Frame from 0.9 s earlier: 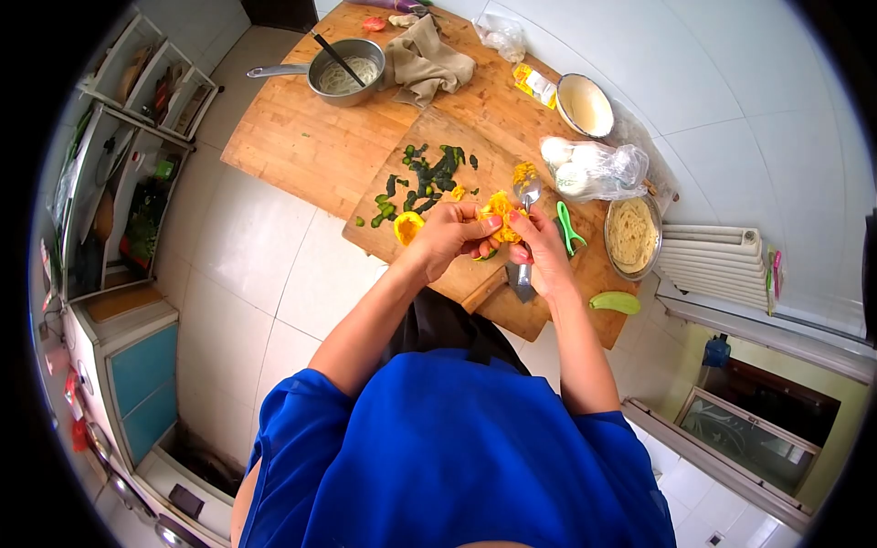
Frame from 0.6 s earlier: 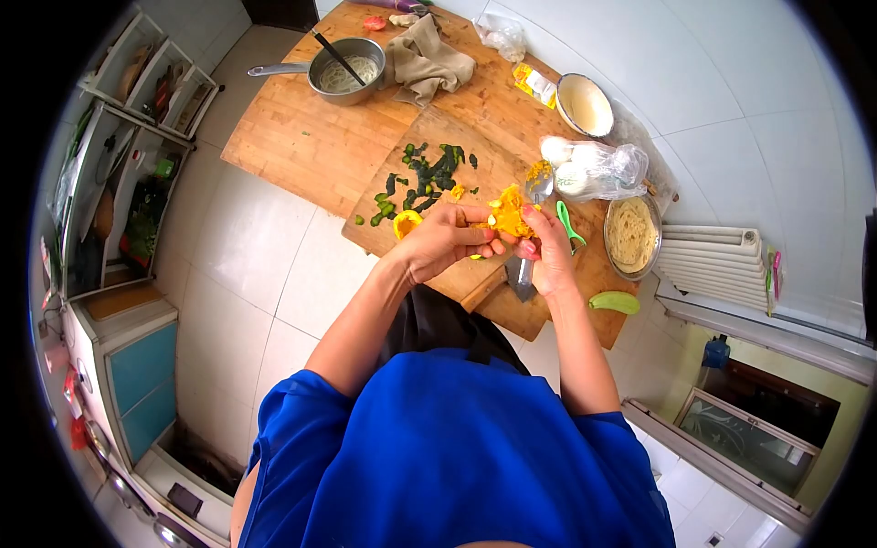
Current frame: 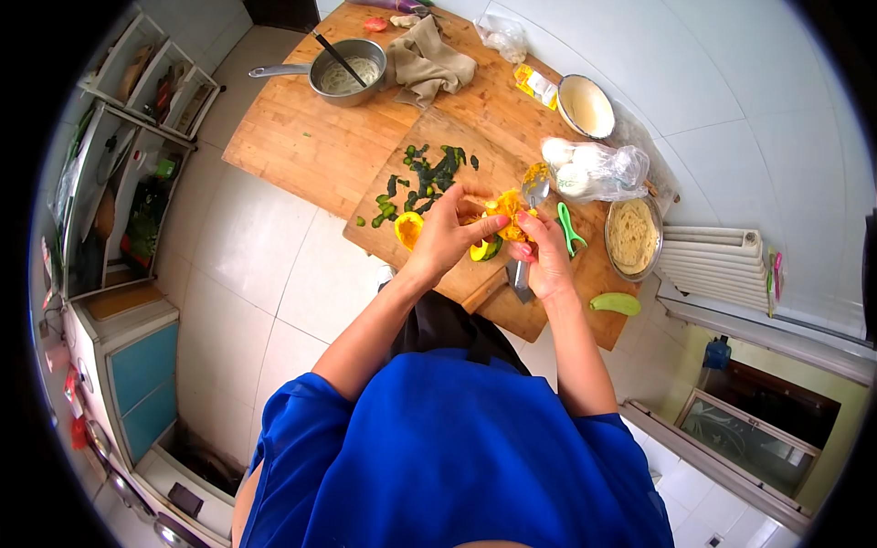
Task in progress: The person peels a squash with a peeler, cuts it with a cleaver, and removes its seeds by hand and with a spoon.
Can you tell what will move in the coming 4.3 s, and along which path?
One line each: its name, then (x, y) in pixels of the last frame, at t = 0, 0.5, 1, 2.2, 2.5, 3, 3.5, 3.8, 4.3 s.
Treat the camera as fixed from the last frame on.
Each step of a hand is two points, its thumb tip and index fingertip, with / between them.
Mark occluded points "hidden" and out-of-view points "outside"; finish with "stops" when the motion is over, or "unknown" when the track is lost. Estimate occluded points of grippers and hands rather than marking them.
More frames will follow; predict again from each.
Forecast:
metal spoon: (532, 200) (528, 201) (506, 196) (541, 211) (529, 231) (519, 225) (518, 223) (520, 205) (510, 202)
clump of orange squash pulp and seeds: (507, 214) (504, 217) (475, 216) (435, 186) stops
yellow squash half with green skin: (485, 247) (485, 247) (485, 247) (500, 231) (496, 227) (500, 226) (500, 237) (498, 209) (490, 213)
left hand: (498, 208)/(497, 209) (489, 203)/(494, 202) (477, 188)/(485, 196) (481, 200)/(505, 211) (479, 199)/(501, 202) (484, 201)/(497, 197) (498, 210)/(510, 217) (489, 205)/(503, 176) (477, 189)/(492, 187)
right hand: (522, 213)/(517, 211) (521, 214)/(512, 216) (489, 209)/(484, 206) (536, 228)/(539, 230) (534, 256)/(541, 257) (536, 249)/(547, 259) (544, 244)/(549, 244) (533, 217)/(537, 225) (527, 216)/(537, 224)

